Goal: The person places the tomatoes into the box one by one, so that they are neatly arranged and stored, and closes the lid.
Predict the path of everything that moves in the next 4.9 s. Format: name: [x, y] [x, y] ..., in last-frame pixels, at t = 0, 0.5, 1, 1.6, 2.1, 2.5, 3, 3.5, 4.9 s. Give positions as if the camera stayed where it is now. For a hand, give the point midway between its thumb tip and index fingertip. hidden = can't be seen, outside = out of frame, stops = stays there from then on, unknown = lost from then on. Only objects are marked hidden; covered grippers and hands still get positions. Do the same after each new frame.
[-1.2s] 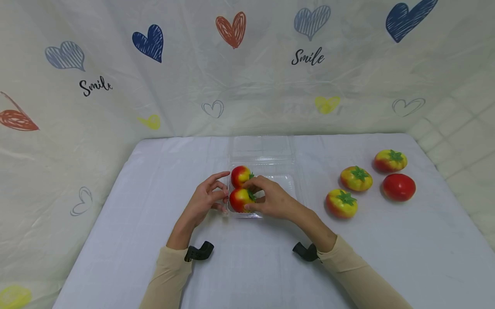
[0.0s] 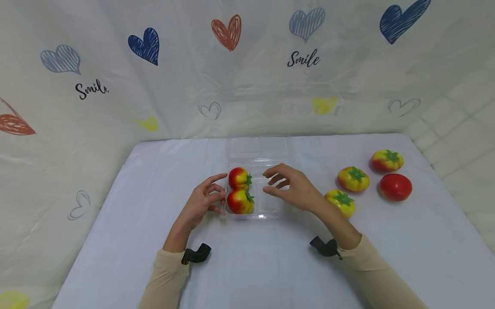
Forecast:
right hand: [270, 185] [281, 179] [289, 174] [298, 172] [308, 170] [315, 169] [325, 165] [333, 163] [352, 165]

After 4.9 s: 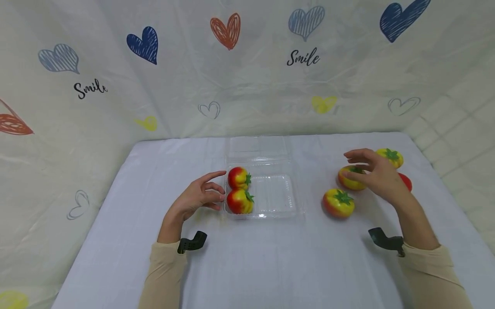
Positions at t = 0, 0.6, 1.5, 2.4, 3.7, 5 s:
red-yellow tomato: [353, 178] [354, 175] [355, 174] [343, 163] [324, 165] [300, 168]
right hand: [351, 164] [355, 166] [359, 172] [348, 160] [328, 161] [305, 165]

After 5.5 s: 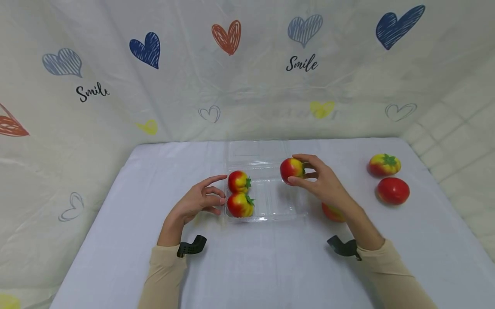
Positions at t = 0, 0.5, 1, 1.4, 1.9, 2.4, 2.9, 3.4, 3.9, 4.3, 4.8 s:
red-yellow tomato: [292, 171] [287, 171] [281, 172] [278, 174] [273, 176] [270, 177] [268, 178] [265, 178] [262, 179] stops
right hand: [298, 169] [294, 169] [288, 171] [284, 173] [279, 175] [277, 177] [275, 177] [272, 177] [267, 179] stops

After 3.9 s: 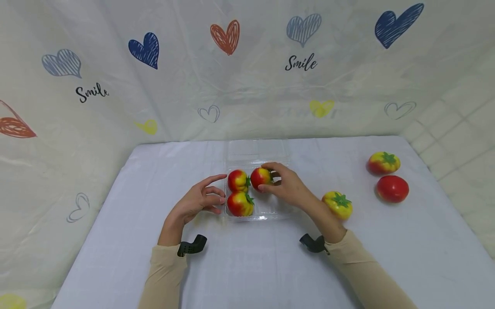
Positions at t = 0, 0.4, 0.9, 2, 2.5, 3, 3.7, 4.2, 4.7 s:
right hand: [266, 178] [265, 178] [263, 180] [266, 180] [267, 179] [272, 177] [287, 172] [292, 173] [298, 174]

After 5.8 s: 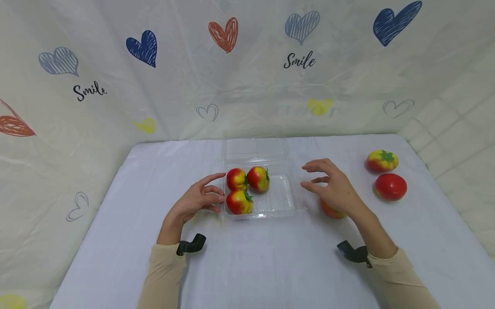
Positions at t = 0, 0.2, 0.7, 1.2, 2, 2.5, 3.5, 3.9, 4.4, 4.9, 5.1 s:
red-yellow tomato: [333, 209] [333, 209] [333, 209] [333, 209] [333, 209] [335, 203] [330, 189] [325, 183] [321, 180] [317, 178] [314, 178]
right hand: [309, 176] [312, 178] [318, 180] [326, 187] [340, 195] [341, 202] [334, 191] [330, 185] [325, 182] [319, 176] [318, 176]

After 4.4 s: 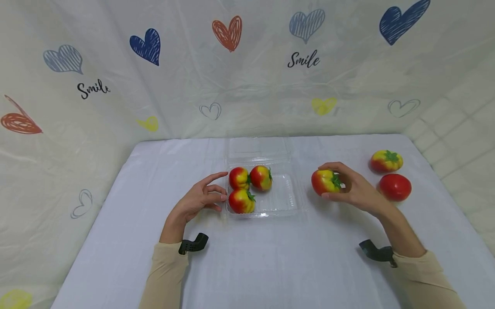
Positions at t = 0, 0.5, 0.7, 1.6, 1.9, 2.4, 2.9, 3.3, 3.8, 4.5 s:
red-yellow tomato: [326, 182] [321, 180] [318, 179] [308, 175] [303, 176] [295, 179] [289, 180] [285, 182] [283, 183] [278, 186]
right hand: [328, 182] [323, 177] [321, 176] [312, 172] [309, 173] [301, 177] [295, 179] [291, 180] [289, 182] [284, 184]

